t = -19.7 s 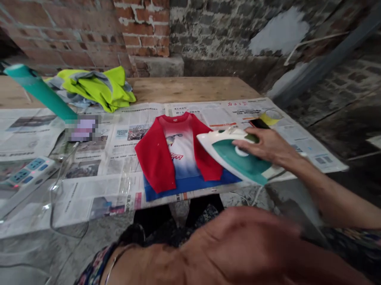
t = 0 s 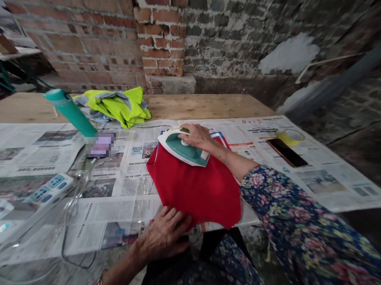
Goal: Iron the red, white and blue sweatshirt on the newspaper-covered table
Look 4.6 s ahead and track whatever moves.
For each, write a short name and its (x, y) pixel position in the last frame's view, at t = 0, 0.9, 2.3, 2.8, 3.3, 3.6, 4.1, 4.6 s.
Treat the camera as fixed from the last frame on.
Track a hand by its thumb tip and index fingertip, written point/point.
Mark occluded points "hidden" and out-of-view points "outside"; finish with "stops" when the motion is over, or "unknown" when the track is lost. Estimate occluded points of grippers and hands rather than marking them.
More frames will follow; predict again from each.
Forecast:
white and teal steam iron: (184, 146) (232, 154) (217, 169) (243, 153) (251, 158) (232, 150) (206, 143) (220, 136)
left hand: (188, 240)/(190, 218) (187, 235)/(188, 220) (163, 178)/(166, 161) (172, 184)/(169, 168) (213, 217)/(219, 194) (224, 231)/(235, 208) (225, 224)/(237, 209) (226, 228)/(238, 208)
right hand: (179, 135)/(177, 128) (227, 141)/(227, 131) (214, 161)/(209, 149) (240, 141)/(238, 133) (249, 148)/(248, 137) (230, 139)/(227, 130) (204, 133)/(200, 127) (216, 126)/(216, 119)

